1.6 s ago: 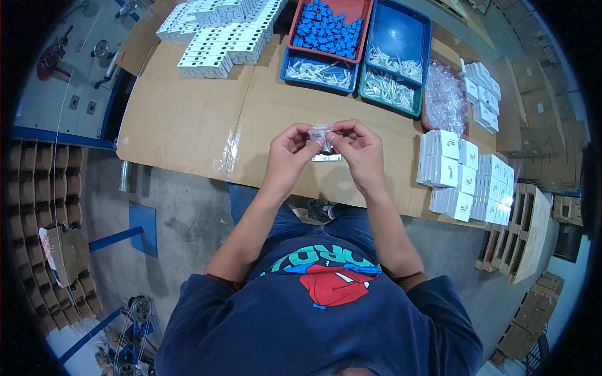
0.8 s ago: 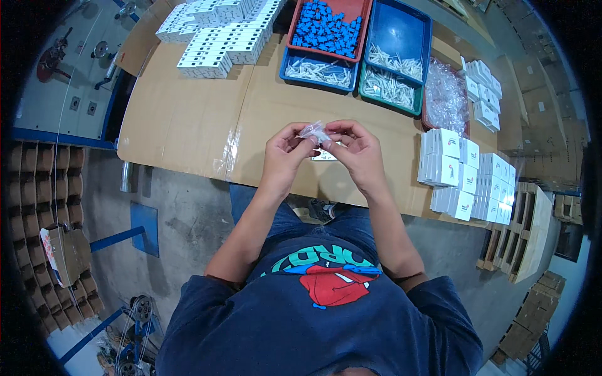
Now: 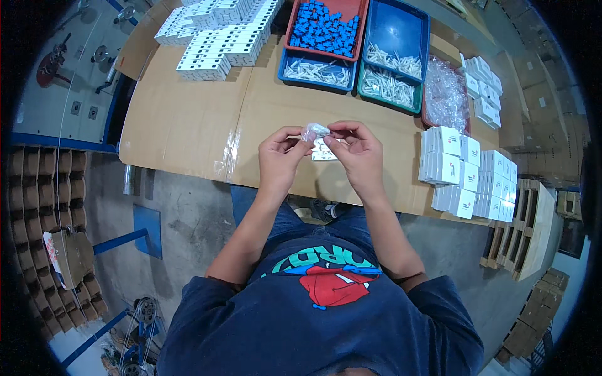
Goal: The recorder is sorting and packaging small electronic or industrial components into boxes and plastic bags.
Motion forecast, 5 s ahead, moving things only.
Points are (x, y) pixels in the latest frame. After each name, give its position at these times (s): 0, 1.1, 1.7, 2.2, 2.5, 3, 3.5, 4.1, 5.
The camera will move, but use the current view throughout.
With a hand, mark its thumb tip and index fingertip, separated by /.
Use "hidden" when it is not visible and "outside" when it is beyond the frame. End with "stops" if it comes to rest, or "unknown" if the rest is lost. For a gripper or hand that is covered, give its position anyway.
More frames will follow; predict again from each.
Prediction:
right hand: (327, 141)/(333, 126) (331, 136)/(330, 126) (326, 139)/(324, 130) (328, 139)/(328, 132) (325, 140)/(323, 132) (332, 137)/(332, 123) (339, 131)/(338, 126) stops

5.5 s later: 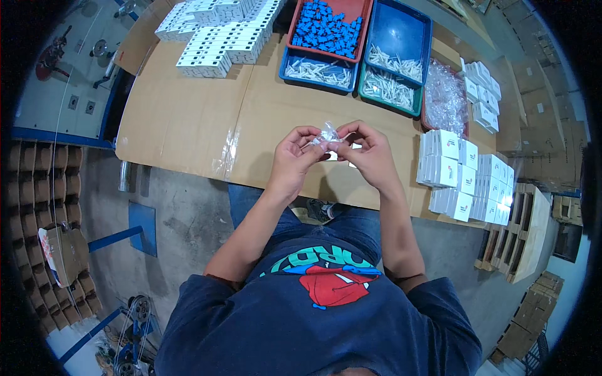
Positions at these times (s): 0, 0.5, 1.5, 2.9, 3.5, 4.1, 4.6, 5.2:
small clear plastic bag of white parts: (326, 136) (326, 137) (327, 137) (325, 143) (330, 138) (322, 142) (318, 142) (323, 153)
left hand: (324, 146)/(319, 131) (323, 146)/(319, 128) (319, 140)/(323, 132) (317, 140)/(318, 135) (322, 139)/(323, 129) (320, 144)/(319, 132) (322, 149)/(319, 128) (325, 166)/(319, 139)
right hand: (333, 146)/(338, 139) (333, 147)/(336, 139) (336, 139)/(331, 134) (330, 148)/(332, 139) (339, 136)/(338, 134) (337, 149)/(334, 146) (341, 143)/(331, 138) (339, 158)/(331, 148)

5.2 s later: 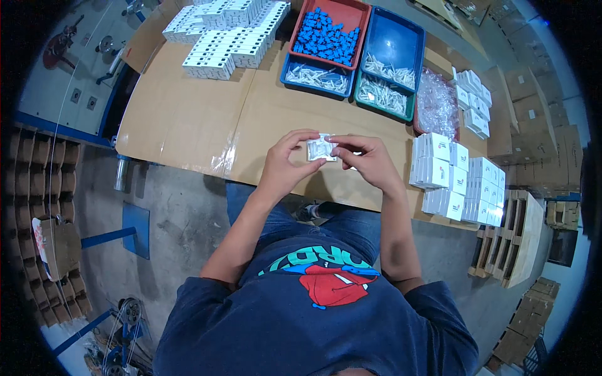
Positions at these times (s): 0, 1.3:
small clear plastic bag of white parts: (321, 147) (288, 142)
left hand: (322, 160)/(317, 133) (296, 143)/(287, 133)
right hand: (336, 152)/(329, 143) (350, 91)/(351, 89)

